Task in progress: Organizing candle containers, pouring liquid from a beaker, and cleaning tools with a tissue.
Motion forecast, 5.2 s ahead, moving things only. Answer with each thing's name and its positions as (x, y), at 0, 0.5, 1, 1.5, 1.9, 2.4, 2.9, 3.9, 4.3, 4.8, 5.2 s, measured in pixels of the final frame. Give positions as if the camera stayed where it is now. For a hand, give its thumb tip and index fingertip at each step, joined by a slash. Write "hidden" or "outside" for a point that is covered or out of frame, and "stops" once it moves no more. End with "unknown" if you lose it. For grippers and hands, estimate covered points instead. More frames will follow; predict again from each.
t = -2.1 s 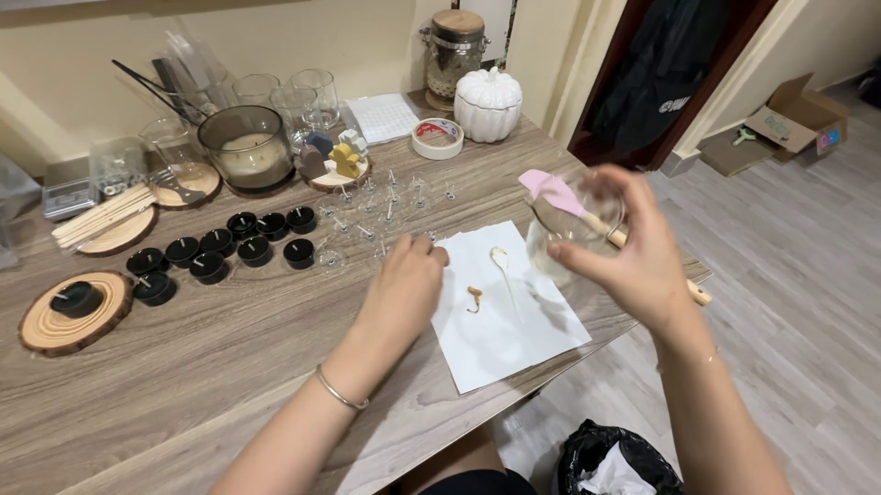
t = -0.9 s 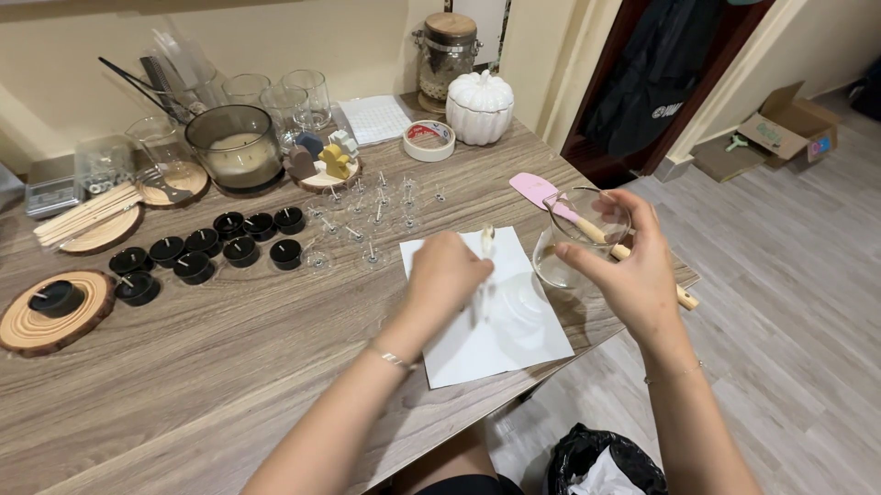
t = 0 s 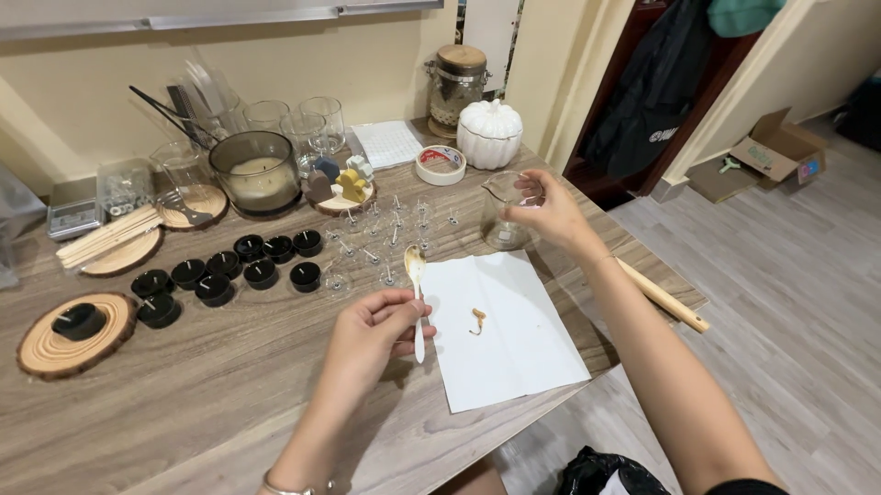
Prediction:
small white plastic spoon: (417, 300) (414, 293) (432, 316) (450, 325) (535, 318) (723, 400) (710, 425) (635, 321) (498, 307) (524, 306) (517, 307)
white paper tissue: (500, 329) (500, 329) (500, 329) (500, 329) (500, 329) (500, 329) (500, 329) (500, 329) (512, 326) (499, 286) (501, 298)
small brown wick scrap: (478, 320) (478, 320) (478, 320) (570, 329) (661, 338) (779, 468) hidden hidden hidden hidden hidden
left hand: (417, 307)/(423, 303) (411, 300)/(415, 290) (429, 327)/(434, 311) (450, 336)/(451, 332) (525, 333)/(528, 325) (695, 411)/(689, 403) (686, 430)/(683, 424) (607, 359)/(599, 335) (484, 326)/(485, 320) (512, 336)/(511, 327) (500, 335)/(498, 332)
right hand: (503, 214)/(523, 174) (528, 302)/(541, 272) (562, 320)/(565, 313) (477, 315)/(481, 307) (669, 349)/(657, 333) (793, 468)/(780, 457) outside (650, 354)/(652, 334) (543, 323)/(551, 314) (527, 305)/(510, 297) (521, 304)/(511, 306)

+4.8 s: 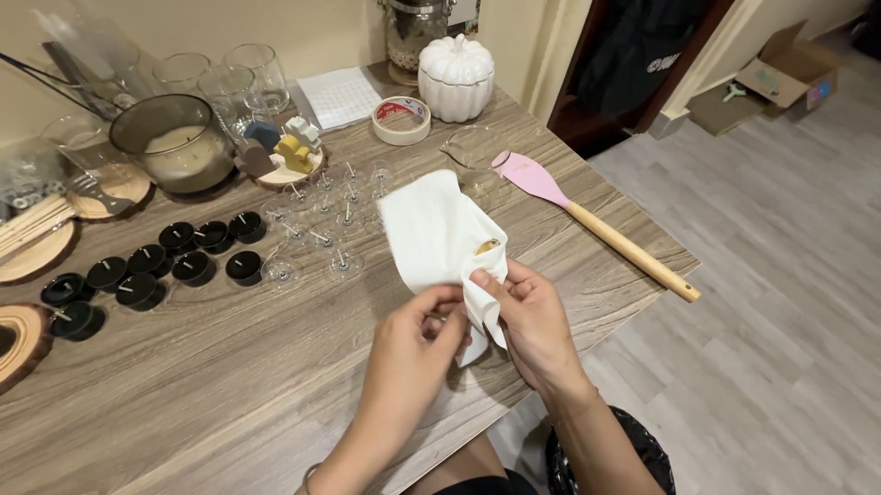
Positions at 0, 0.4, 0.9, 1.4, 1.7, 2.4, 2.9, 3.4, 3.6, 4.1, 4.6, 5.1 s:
small white plastic spoon: (468, 282) (460, 284) (442, 311) (423, 281) (415, 254) (426, 244) (413, 240) (401, 237) (416, 233) (411, 219) (398, 236) (395, 196)
white paper tissue: (452, 254) (455, 267) (470, 292) (458, 267) (458, 219) (494, 180) (457, 270) (449, 233) (466, 203) (477, 190) (462, 212) (499, 181)
left hand: (463, 312)/(465, 300) (446, 313)/(447, 307) (428, 320)/(432, 318) (395, 301)/(404, 296) (382, 281)/(398, 263) (412, 255)/(410, 260) (373, 270)/(398, 243) (368, 249)/(384, 232) (386, 256)/(397, 246) (393, 232)/(395, 250) (384, 244)/(384, 247) (358, 227)/(362, 222)
right hand: (478, 276)/(462, 267) (473, 275)/(465, 276) (474, 292)/(472, 302) (463, 264)/(464, 268) (470, 232)/(475, 222) (519, 207)/(485, 197) (461, 245)/(455, 228) (461, 215)/(454, 201) (474, 201)/(473, 177) (475, 197)/(456, 178) (466, 220)/(457, 199) (489, 210)/(477, 180)

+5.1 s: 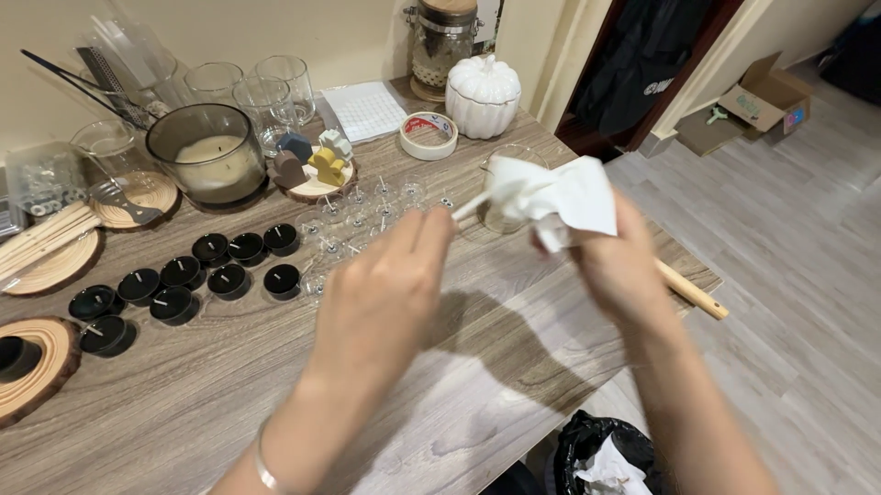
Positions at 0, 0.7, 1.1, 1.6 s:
small white plastic spoon: (467, 209) (484, 240) (507, 245) (522, 269)
white paper tissue: (553, 197) (526, 211) (545, 221) (691, 324)
left hand: (430, 240)/(431, 234) (474, 264)/(476, 270) (462, 275)/(475, 267) (500, 296)/(505, 292)
right hand: (546, 225)/(533, 195) (528, 214)/(513, 203) (548, 217)/(534, 213) (700, 332)/(680, 307)

